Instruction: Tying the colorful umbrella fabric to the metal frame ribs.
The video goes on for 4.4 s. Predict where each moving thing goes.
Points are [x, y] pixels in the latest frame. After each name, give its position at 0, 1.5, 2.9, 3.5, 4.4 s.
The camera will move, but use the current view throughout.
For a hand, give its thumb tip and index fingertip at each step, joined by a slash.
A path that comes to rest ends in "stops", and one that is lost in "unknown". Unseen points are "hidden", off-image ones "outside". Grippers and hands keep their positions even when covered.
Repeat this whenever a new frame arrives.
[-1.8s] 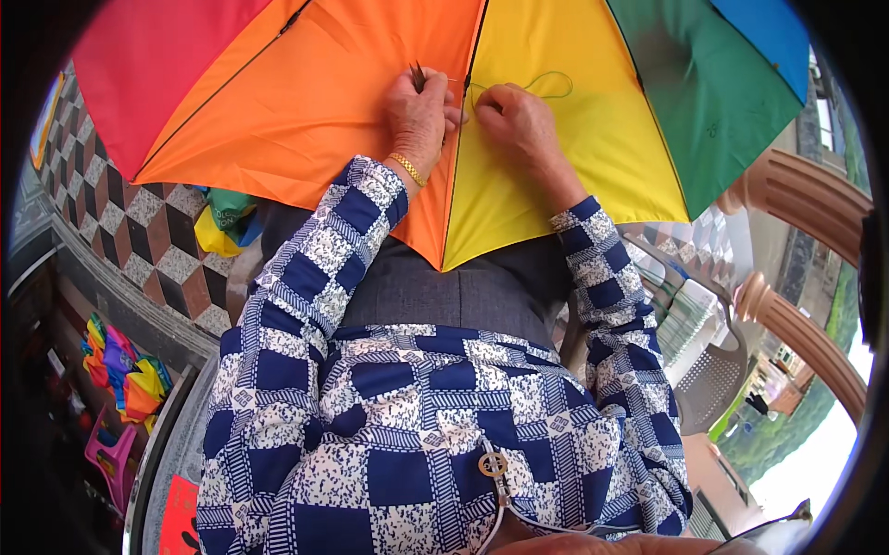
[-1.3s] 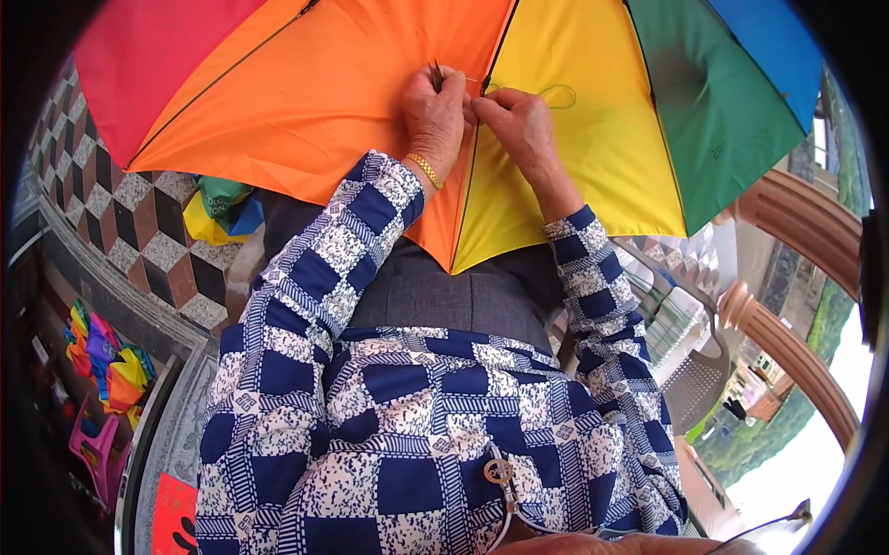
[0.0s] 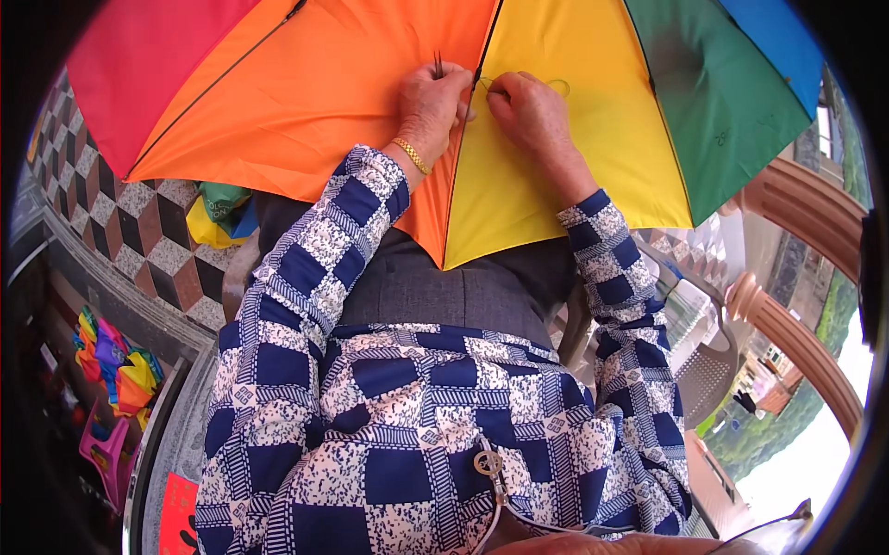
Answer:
rainbow umbrella: [465, 76] [464, 71] outside outside [435, 62]
small black thread snips: [439, 68] [424, 65] [485, 75] [433, 57] [433, 70]
needle with green thread: [486, 80] [610, 111] [523, 97] [490, 77] [559, 114]
left hand: [469, 71]/[463, 75] [451, 61]/[452, 78] [501, 81]/[488, 79] [464, 56]/[460, 68] [446, 80]/[430, 77]
right hand: [497, 92]/[500, 94] [751, 143]/[746, 137] [483, 90]/[481, 87] [521, 71]/[518, 71] [656, 115]/[651, 113]

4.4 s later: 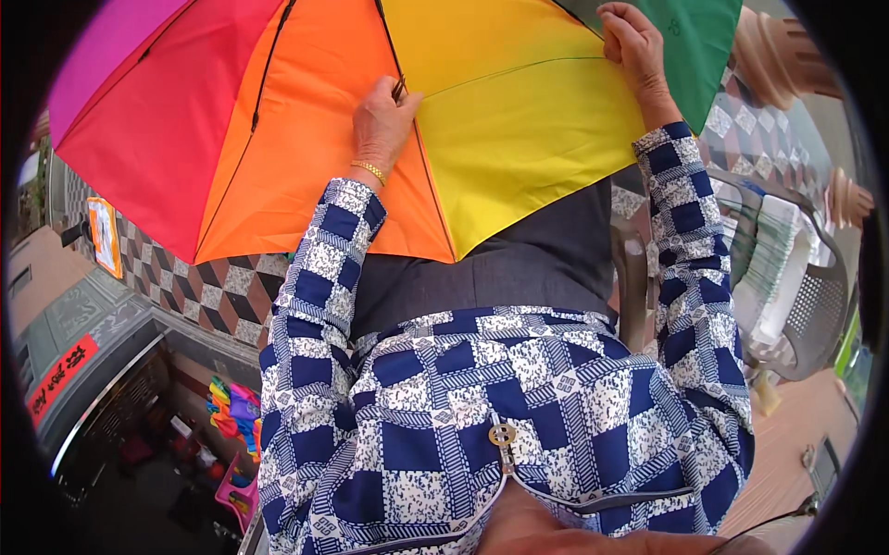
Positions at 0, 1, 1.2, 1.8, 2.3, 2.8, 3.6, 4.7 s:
rainbow umbrella: [396, 83] [425, 71] [421, 71] [408, 88] [403, 95] [409, 99] [453, 47] [433, 85]
small black thread snips: [399, 90] [412, 67] [403, 66] [417, 95] [423, 102] [420, 108] [377, 81] [394, 67]
needle with green thread: [521, 67] [449, 65] [444, 70] [527, 72] [571, 91] [560, 111] hidden [592, 118]
left hand: [412, 92]/[400, 96] [444, 70]/[438, 74] [432, 67]/[428, 70] [426, 91]/[416, 84] [424, 103]/[415, 93] [419, 117]/[406, 109] [389, 87]/[370, 75] [411, 76]/[403, 80]
right hand: [605, 13]/[601, 14] [445, 95]/[440, 86] [436, 77]/[434, 75] [632, 34]/[632, 35] [756, 85]/[750, 79] [732, 108]/[720, 99] [552, 171]/[547, 164] [533, 72]/[528, 71]

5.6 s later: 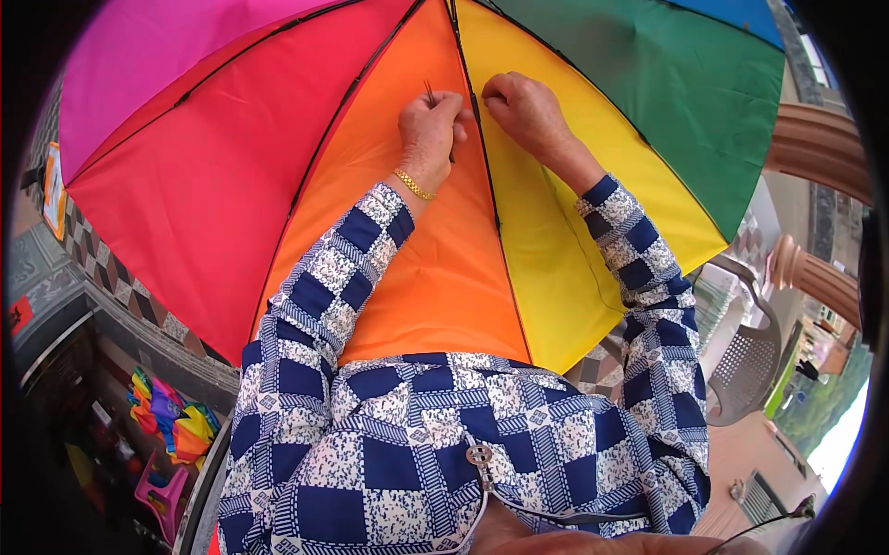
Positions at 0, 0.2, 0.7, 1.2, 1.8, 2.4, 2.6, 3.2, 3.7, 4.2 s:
needle with green thread: [569, 215] [569, 217] [476, 92] [467, 92] [502, 128] [501, 130] [501, 132] [504, 148] stops
left hand: [457, 97]/[455, 102] [457, 97]/[455, 102] [458, 91]/[455, 96] [443, 83]/[443, 93] [454, 82]/[455, 90] [452, 82]/[453, 91] [455, 82]/[455, 90] [463, 81]/[461, 89] [463, 81]/[459, 87] [449, 82]/[452, 88]
right hand: [492, 97]/[493, 95] [495, 95]/[493, 95] [479, 89]/[477, 83] [489, 90]/[487, 88] [501, 91]/[501, 86] [500, 92]/[500, 85] [490, 88]/[488, 79] stops

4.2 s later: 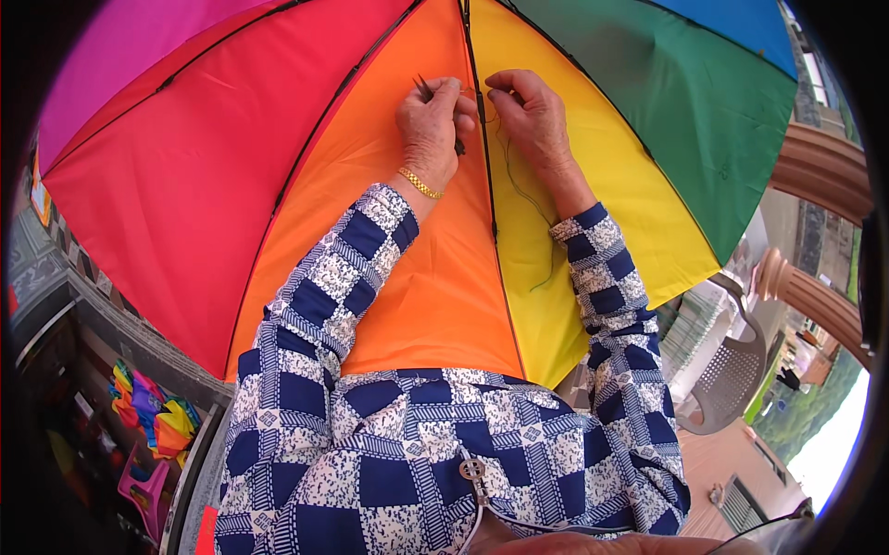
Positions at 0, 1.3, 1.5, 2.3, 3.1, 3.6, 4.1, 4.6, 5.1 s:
needle with green thread: [506, 146] [507, 138] [508, 136] [506, 140] [510, 166] [531, 73] [589, 91] [492, 84] [480, 94]

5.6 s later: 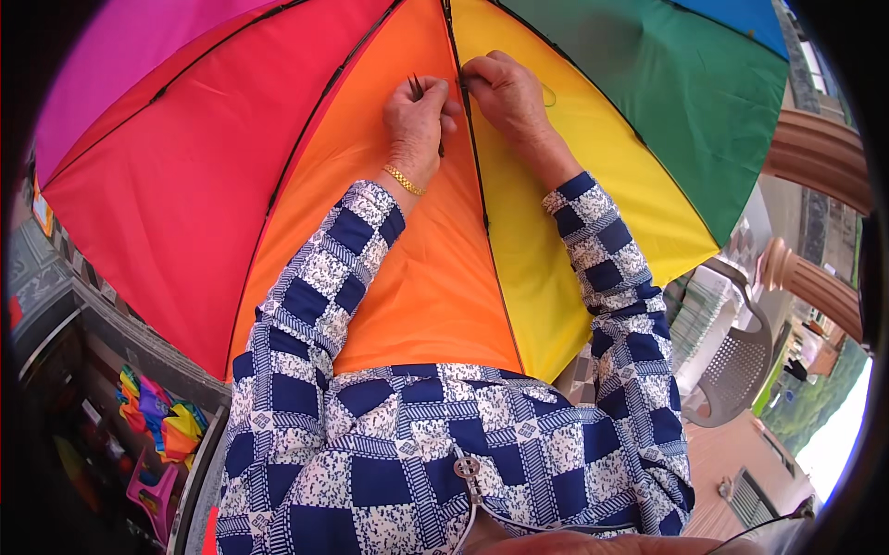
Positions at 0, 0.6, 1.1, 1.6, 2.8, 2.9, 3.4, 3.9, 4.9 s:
small black thread snips: [417, 90] [409, 85] [410, 88] [418, 89] [424, 86] [425, 86] [418, 82] [424, 83] [432, 75]
right hand: [470, 79]/[468, 74] [472, 80]/[472, 74] [500, 105]/[494, 103] [495, 105]/[494, 103] [478, 77]/[481, 73] [474, 78]/[477, 76] [476, 78]/[475, 74] [496, 101]/[498, 93] [494, 74]/[491, 69]

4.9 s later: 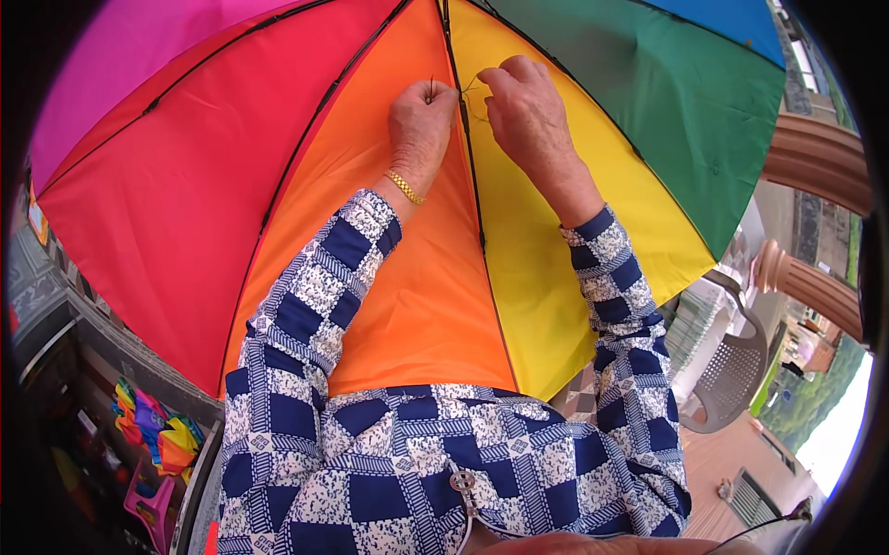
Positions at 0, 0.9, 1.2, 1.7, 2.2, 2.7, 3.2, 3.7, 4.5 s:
rainbow umbrella: [421, 153] [421, 153] [421, 153] [405, 157] [461, 174] [449, 173] [431, 175] [421, 184] [479, 183]
small black thread snips: [431, 92] [413, 93] [431, 94] [461, 98] [510, 59] [433, 51] [433, 83] [466, 100] [505, 56]
needle with green thread: [472, 92] [517, 97] [545, 87] [590, 111] [535, 76] [528, 102] [560, 107] [577, 105] [548, 77]
left hand: [455, 93]/[452, 107] [446, 88]/[442, 100] [462, 90]/[440, 78] [465, 99]/[458, 86] [538, 73]/[521, 83] [470, 52]/[469, 55] [464, 97]/[445, 100] [457, 98]/[453, 89] [536, 70]/[525, 78]
right hand: [493, 91]/[490, 86] [569, 82]/[566, 84] [664, 60]/[656, 55] [725, 106]/[715, 95] [504, 120]/[494, 113] [574, 89]/[570, 86] [673, 91]/[672, 89] [738, 106]/[737, 102] [541, 99]/[532, 93]

